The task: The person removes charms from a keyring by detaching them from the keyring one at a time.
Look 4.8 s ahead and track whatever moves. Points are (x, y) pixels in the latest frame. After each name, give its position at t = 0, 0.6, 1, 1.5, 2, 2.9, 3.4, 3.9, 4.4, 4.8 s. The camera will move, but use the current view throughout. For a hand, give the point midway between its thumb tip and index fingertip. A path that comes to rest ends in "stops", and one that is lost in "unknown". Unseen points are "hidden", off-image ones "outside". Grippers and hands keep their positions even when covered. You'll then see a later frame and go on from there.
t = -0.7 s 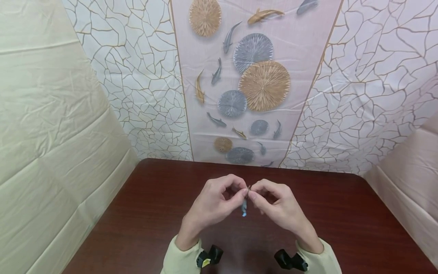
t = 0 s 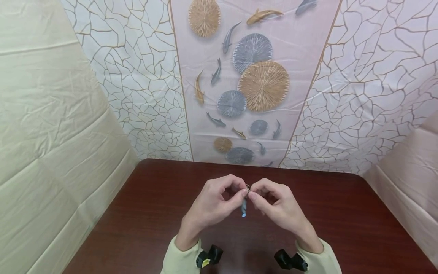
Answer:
small blue figure charm: (244, 208) (244, 207) (241, 204) (235, 199) (231, 199) (230, 197) (224, 203) (220, 209) (218, 211) (218, 213)
metal keyring with key: (248, 190) (249, 190) (247, 188) (244, 190) (244, 190) (251, 192) (260, 204) (270, 205) (277, 207) (280, 208)
left hand: (250, 193) (250, 192) (247, 189) (244, 186) (240, 186) (238, 187) (232, 192) (229, 198) (225, 201) (223, 205)
right hand: (255, 196) (255, 197) (254, 197) (255, 192) (255, 192) (260, 191) (265, 199) (275, 200) (281, 203) (283, 204)

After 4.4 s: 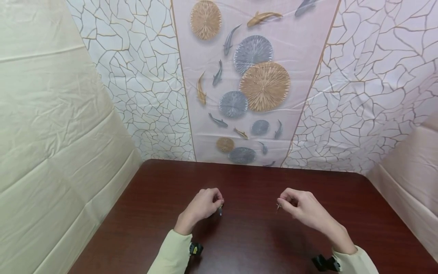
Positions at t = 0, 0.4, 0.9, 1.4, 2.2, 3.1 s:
small blue figure charm: (220, 210) (220, 211) (219, 218) (213, 220) stops
metal keyring with key: (279, 205) (282, 206) (281, 206) (284, 204) (298, 202) (315, 215)
left hand: (227, 200) (225, 204) (224, 210) (220, 210) (216, 204) (212, 200)
right hand: (282, 201) (284, 202) (285, 202) (288, 200) (304, 198) (325, 210)

